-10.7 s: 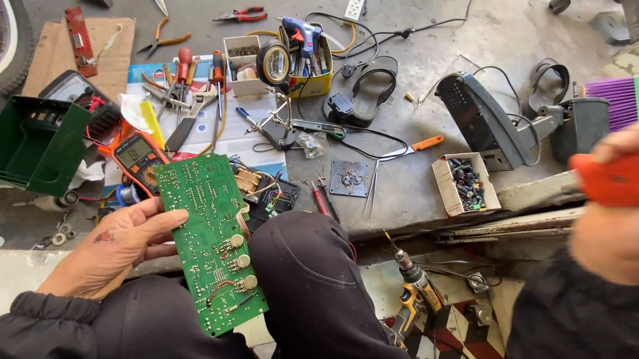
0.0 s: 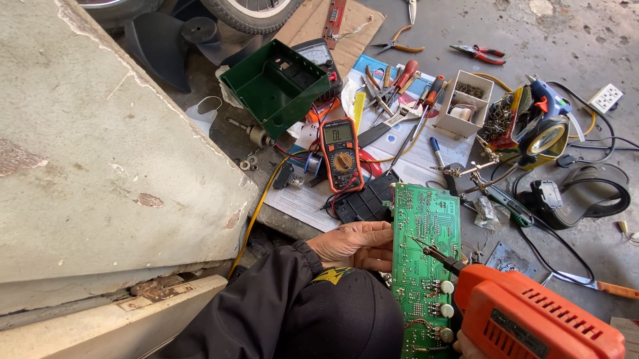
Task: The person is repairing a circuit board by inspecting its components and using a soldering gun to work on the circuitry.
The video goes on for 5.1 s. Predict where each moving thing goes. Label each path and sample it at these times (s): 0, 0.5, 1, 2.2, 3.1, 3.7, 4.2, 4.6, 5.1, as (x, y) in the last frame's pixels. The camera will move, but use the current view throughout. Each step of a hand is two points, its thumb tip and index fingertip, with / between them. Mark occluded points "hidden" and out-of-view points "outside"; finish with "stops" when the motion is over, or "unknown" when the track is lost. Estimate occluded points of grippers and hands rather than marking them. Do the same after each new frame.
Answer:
green circuit board: (426, 267) (426, 268) (409, 266) (378, 250) (385, 239) (388, 268) (391, 272) stops
orange soldering gun: hidden hidden (539, 353) (587, 339) (553, 316) (593, 345) (587, 339) stops
left hand: (387, 235)/(399, 238) (386, 235)/(396, 239) (387, 247)/(408, 250) (355, 232)/(369, 232) (358, 228)/(372, 225) (361, 239)/(376, 229) (366, 239)/(380, 230) stops

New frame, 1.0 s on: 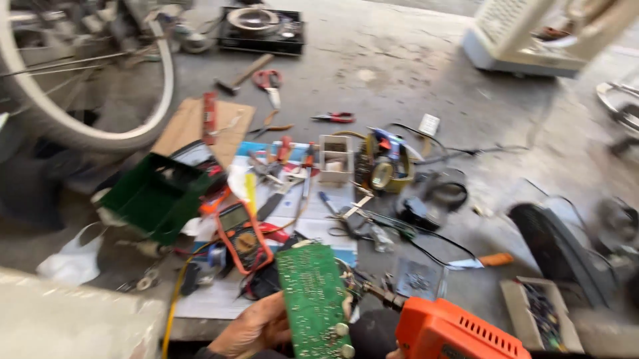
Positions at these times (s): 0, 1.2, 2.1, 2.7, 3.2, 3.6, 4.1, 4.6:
green circuit board: (316, 309) (296, 303) (303, 288) (305, 318) (307, 321) stops
orange soldering gun: (454, 334) (476, 304) (456, 295) (479, 308) stops
left hand: (289, 301)/(312, 293) (266, 296)/(282, 288) (273, 289)/(287, 279) (269, 301)/(283, 284) stops
right hand: (435, 346)/(456, 341) (453, 315)/(452, 329) (436, 311)/(446, 317) (455, 319)/(453, 329) (450, 318)/(449, 323) (450, 318)/(449, 326) (449, 320)/(450, 324) (451, 324)/(453, 329)

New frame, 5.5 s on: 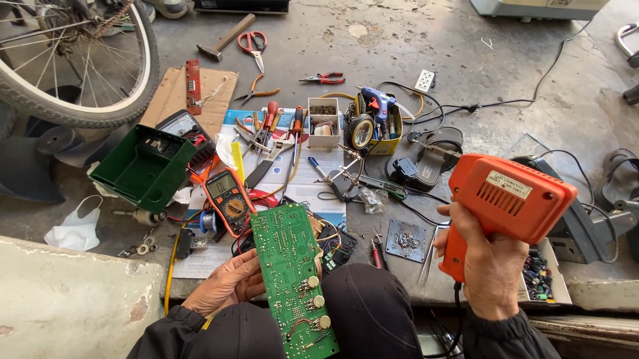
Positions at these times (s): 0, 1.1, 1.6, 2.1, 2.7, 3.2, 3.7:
green circuit board: (293, 282) (300, 280) (304, 273) (299, 249) (300, 270) stops
orange soldering gun: (504, 199) (372, 282) (368, 271) (366, 271) (363, 272) (368, 277) (385, 273)
left hand: (254, 262)/(270, 249) (260, 255)/(276, 250) (272, 263)/(283, 264) (266, 259)/(277, 255) (262, 255)/(275, 253) stops
right hand: (457, 212)/(473, 186) (341, 311)/(362, 260) (348, 275)/(354, 265) unknown

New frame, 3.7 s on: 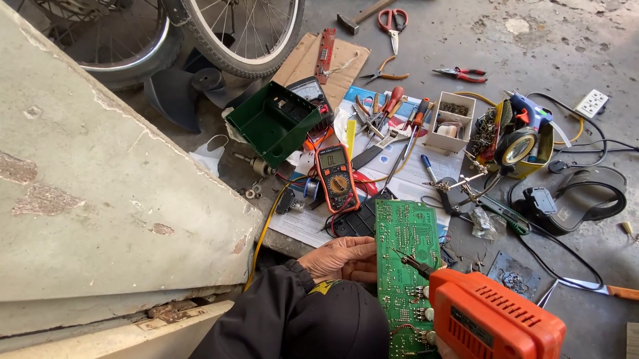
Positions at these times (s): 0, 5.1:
orange soldering gun: (493, 316) outside
left hand: (371, 247)/(384, 249) (333, 250)/(330, 238)
right hand: (445, 313)/(483, 289) outside/(628, 292)

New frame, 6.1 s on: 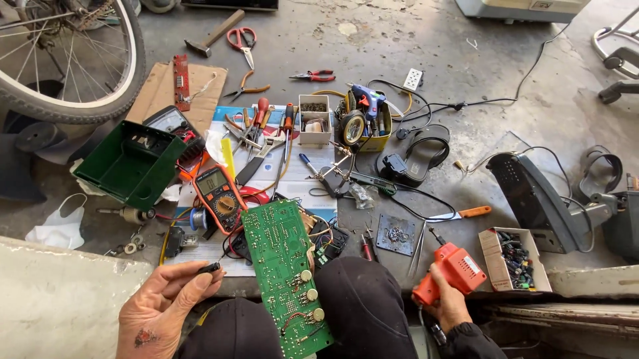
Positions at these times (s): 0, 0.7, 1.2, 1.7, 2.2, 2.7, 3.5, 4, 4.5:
orange soldering gun: (454, 271) (447, 258) stops
small black IC chip: (210, 268) (213, 281) (212, 301) (216, 303) (181, 302) (168, 296) (144, 300) (193, 284) (195, 292)
left hand: (205, 285)/(204, 269) (211, 303)/(208, 283) (197, 326)/(199, 304) (198, 324)/(209, 297) (171, 316)/(178, 293) (153, 312)/(168, 287) (136, 308)/(142, 291) (184, 293)/(188, 280) (187, 297)/(192, 288)
right hand: (435, 268)/(430, 276) (284, 293)/(285, 267) (229, 317)/(227, 289) (229, 326)/(227, 298) (274, 295)/(284, 262) (361, 253)/(374, 228) (358, 256)/(370, 228) (417, 258)/(420, 238) (407, 257)/(407, 248)

